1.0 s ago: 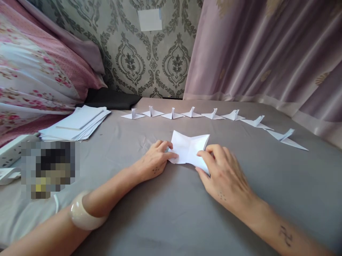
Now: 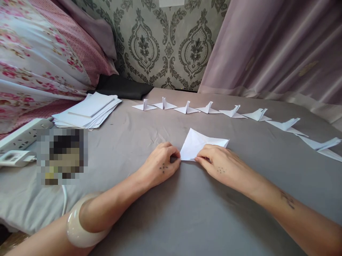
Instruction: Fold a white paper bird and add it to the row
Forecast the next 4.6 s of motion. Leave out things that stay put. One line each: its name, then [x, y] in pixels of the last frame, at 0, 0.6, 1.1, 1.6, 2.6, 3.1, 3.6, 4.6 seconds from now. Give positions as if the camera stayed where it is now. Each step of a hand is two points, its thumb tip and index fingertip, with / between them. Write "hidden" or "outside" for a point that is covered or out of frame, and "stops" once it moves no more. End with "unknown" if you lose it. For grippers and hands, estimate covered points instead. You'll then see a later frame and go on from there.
white paper bird in progress: [199, 144] [196, 144] [195, 143] [196, 143] [197, 143] [199, 149] [205, 149] [202, 147]
left hand: [177, 160]/[180, 162] [177, 156]/[180, 161] [178, 157]/[177, 159] [179, 164]/[185, 170] [161, 171]/[165, 173] [184, 164]/[192, 166] [194, 177]/[193, 167] [197, 180]/[198, 163]
right hand: [200, 157]/[203, 168] [199, 156]/[207, 165] [197, 157]/[204, 164] [197, 157]/[205, 165] [199, 165]/[193, 165] [203, 155]/[194, 151] [232, 169]/[230, 170] [210, 177]/[199, 168]

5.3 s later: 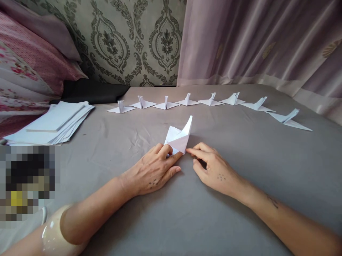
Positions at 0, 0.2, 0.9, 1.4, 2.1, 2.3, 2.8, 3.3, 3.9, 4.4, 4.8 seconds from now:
left hand: [179, 170]/[184, 156] [178, 170]/[184, 155] [174, 167]/[181, 156] [169, 149]/[163, 150] [171, 166]/[176, 160] [171, 167]/[177, 159] [171, 167]/[176, 158] [174, 165]/[171, 166] [167, 161]/[174, 162] [166, 160]/[177, 160] [168, 161]/[186, 155]
right hand: [197, 160]/[184, 152] [198, 159]/[184, 151] [199, 161]/[186, 159] [201, 164]/[184, 160] [200, 162]/[187, 157] [200, 161]/[187, 157] [188, 167]/[176, 156] [187, 167]/[179, 159] [187, 166]/[177, 155] [188, 166]/[177, 157] [201, 156]/[190, 150]

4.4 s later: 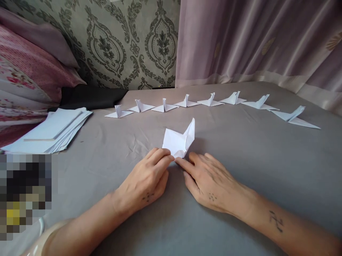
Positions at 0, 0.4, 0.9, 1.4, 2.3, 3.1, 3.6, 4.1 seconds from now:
white paper bird in progress: [179, 142] [180, 140] [175, 142] [175, 143] [172, 144] [170, 143] [172, 143] [175, 142]
left hand: [164, 167]/[176, 166] [168, 167]/[186, 161] [168, 163]/[165, 153] [170, 156]/[163, 166] [165, 157]/[159, 168] [156, 160]/[160, 164] [171, 162]/[164, 165] [175, 158]/[169, 163]
right hand: [188, 173]/[177, 163] [202, 162]/[190, 155] [197, 164]/[182, 157] [195, 158]/[184, 157] [188, 165]/[176, 162] [183, 166]/[173, 163] [196, 165]/[184, 157] [197, 166]/[184, 154]

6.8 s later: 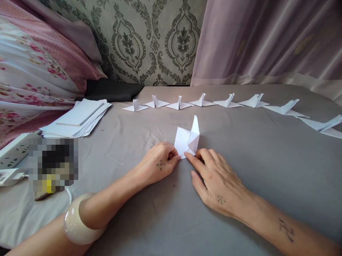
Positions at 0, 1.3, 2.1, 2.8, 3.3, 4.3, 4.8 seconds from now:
white paper bird in progress: [188, 140] [188, 140] [187, 139] [185, 140] [183, 141] [195, 145] [188, 139]
left hand: [179, 156]/[177, 161] [176, 161]/[186, 163] [189, 168]/[191, 159] [177, 154]/[171, 161] [173, 147]/[168, 155] [170, 163]/[190, 150] [180, 159]/[192, 157]
right hand: [195, 173]/[185, 155] [194, 172]/[183, 159] [205, 163]/[192, 154] [202, 164]/[190, 158] [187, 171]/[179, 158] [211, 147]/[212, 135] [208, 138]/[207, 126]

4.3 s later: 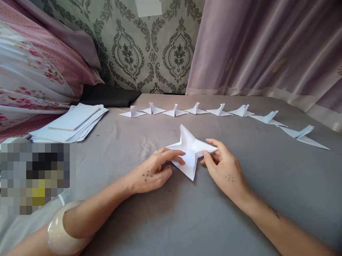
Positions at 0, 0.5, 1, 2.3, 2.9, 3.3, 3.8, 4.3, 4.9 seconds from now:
white paper bird in progress: [190, 150] [183, 145] [177, 147] [177, 145] [177, 144] [177, 144] [179, 144] [185, 140] [184, 141]
left hand: [167, 168]/[185, 155] [176, 164]/[187, 162] [181, 166]/[183, 168] [190, 162]/[184, 168] [189, 162]/[184, 168] [190, 162]/[183, 169] [176, 168]/[179, 171] [186, 153]/[182, 157] [180, 147]/[177, 151]
right hand: [205, 152]/[205, 141] [202, 144]/[201, 133] [201, 176]/[192, 174] [203, 167]/[204, 173] [206, 178]/[193, 172] [205, 178]/[194, 177] [195, 186]/[187, 175] [195, 175]/[190, 166] [192, 173]/[189, 166]

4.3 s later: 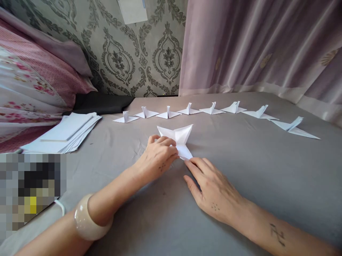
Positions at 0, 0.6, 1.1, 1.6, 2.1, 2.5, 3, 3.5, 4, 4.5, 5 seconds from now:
white paper bird in progress: [177, 142] [176, 142] [177, 142] [175, 142] [176, 143] [177, 143] [175, 146] [174, 144] [172, 140] [170, 139] [169, 137]
left hand: [178, 154]/[176, 158] [173, 149]/[171, 153] [172, 145]/[168, 148] [171, 141]/[166, 148] [171, 141]/[168, 147] [170, 147]/[167, 150] [146, 164]/[157, 161] [151, 172]/[157, 173] [155, 165]/[156, 170] stops
right hand: [188, 176]/[183, 167] [185, 174]/[182, 167] [179, 172]/[182, 166] [177, 172]/[181, 163] [174, 174]/[178, 160] [179, 164]/[181, 157] [181, 163]/[179, 169] [173, 164]/[177, 170] [171, 155]/[179, 162] [169, 155]/[176, 160] [168, 154]/[175, 158]

